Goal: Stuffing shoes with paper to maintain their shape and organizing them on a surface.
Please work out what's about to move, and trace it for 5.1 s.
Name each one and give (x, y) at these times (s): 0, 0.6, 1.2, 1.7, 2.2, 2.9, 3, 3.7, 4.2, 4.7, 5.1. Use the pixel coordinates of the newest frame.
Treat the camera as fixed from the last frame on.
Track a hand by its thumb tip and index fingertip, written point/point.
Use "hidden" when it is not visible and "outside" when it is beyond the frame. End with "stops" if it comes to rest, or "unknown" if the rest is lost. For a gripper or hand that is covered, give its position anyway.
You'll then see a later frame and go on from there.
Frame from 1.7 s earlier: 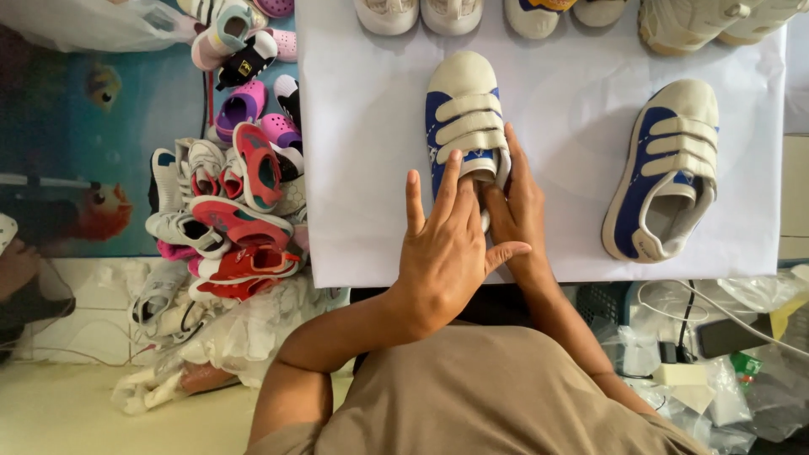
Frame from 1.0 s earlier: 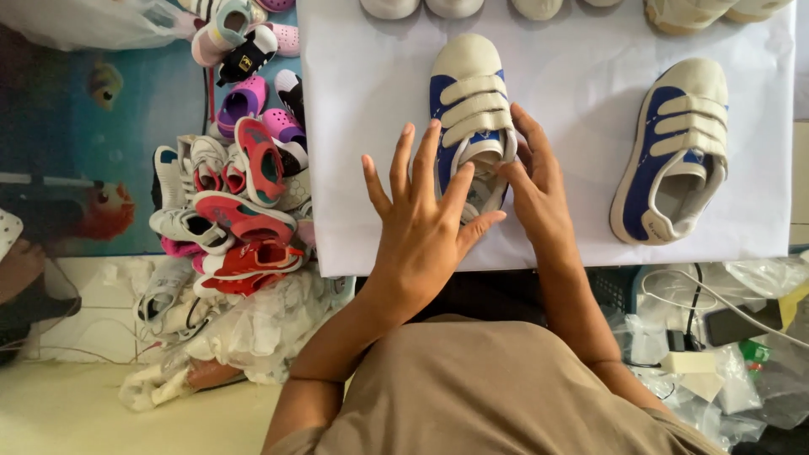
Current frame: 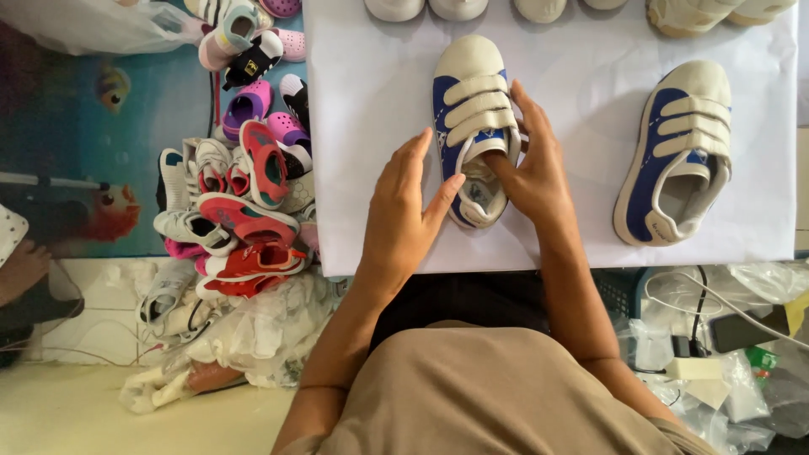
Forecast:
left hand: (461, 180)/(431, 136) (457, 176)/(440, 164) (456, 173)/(439, 162) (459, 184)/(436, 179) (460, 169)/(451, 122) (458, 160)/(450, 119) (461, 161)/(451, 121) (460, 142)/(454, 127) (457, 145)/(456, 126) stops
right hand: (487, 156)/(521, 87) (480, 180)/(476, 169) (469, 162)/(467, 167) (485, 176)/(524, 140) (500, 164)/(521, 117) (505, 161)/(518, 113) (501, 167)/(520, 110) (509, 169)/(509, 105) (493, 166)/(510, 100) (503, 165)/(512, 99) (486, 162)/(515, 99)

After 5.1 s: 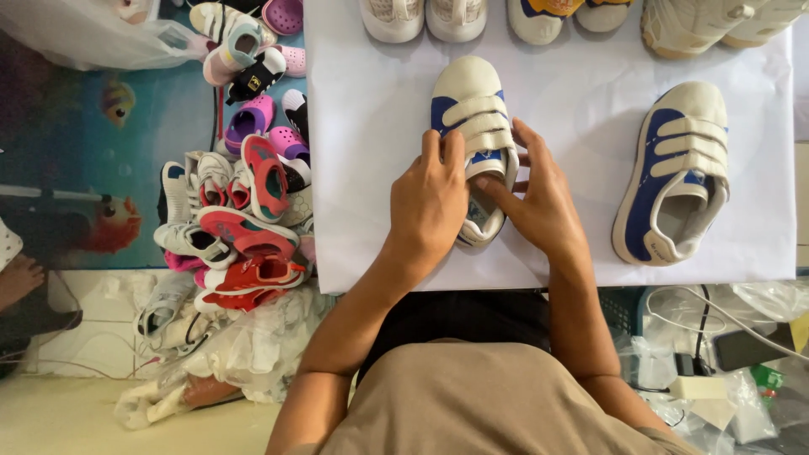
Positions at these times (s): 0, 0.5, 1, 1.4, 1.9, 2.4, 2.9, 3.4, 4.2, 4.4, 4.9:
left hand: (453, 164)/(451, 148) (452, 164)/(450, 150) (449, 165)/(451, 145) (466, 171)/(448, 145) (479, 182)/(450, 149) (463, 182)/(444, 146) (457, 181)/(447, 151) (458, 191)/(441, 154) (477, 183)/(486, 167) (473, 181)/(477, 173) (463, 180)/(456, 121)
right hand: (483, 179)/(511, 118) (490, 181)/(504, 123) (496, 185)/(499, 119) (495, 182)/(500, 119) (490, 185)/(499, 123) (495, 187)/(501, 127) (496, 191)/(500, 131) (488, 178)/(501, 122) (500, 184)/(495, 168) (495, 191)/(492, 173) (481, 207)/(482, 172)

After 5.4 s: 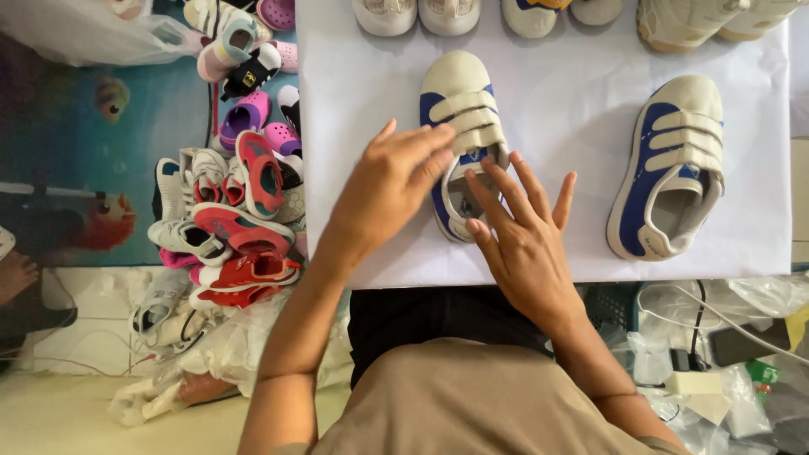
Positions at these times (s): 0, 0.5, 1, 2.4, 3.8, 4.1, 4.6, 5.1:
left hand: (448, 159)/(447, 123) (451, 154)/(455, 131) (452, 167)/(448, 141) (465, 182)/(441, 173) (497, 164)/(513, 139) (496, 164)/(532, 140) (503, 182)/(512, 167) (477, 195)/(479, 137)
right hand: (468, 221)/(470, 173) (439, 242)/(467, 199) (445, 234)/(465, 185) (474, 226)/(497, 189) (503, 182)/(515, 159) (501, 185)/(515, 160) (500, 184)/(515, 154) (501, 177)/(509, 155)

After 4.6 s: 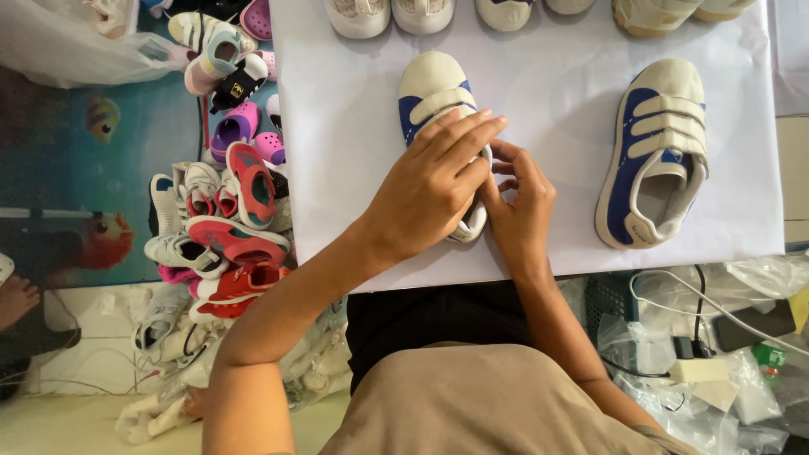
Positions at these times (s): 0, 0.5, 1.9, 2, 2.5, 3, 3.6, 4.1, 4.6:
left hand: (476, 172)/(484, 157) (454, 187)/(449, 128) (436, 186)/(428, 92) (445, 184)/(427, 93) (442, 179)/(431, 94) (443, 178)/(433, 86) (495, 249)/(451, 201) (499, 245)/(463, 188) (492, 242)/(456, 191)

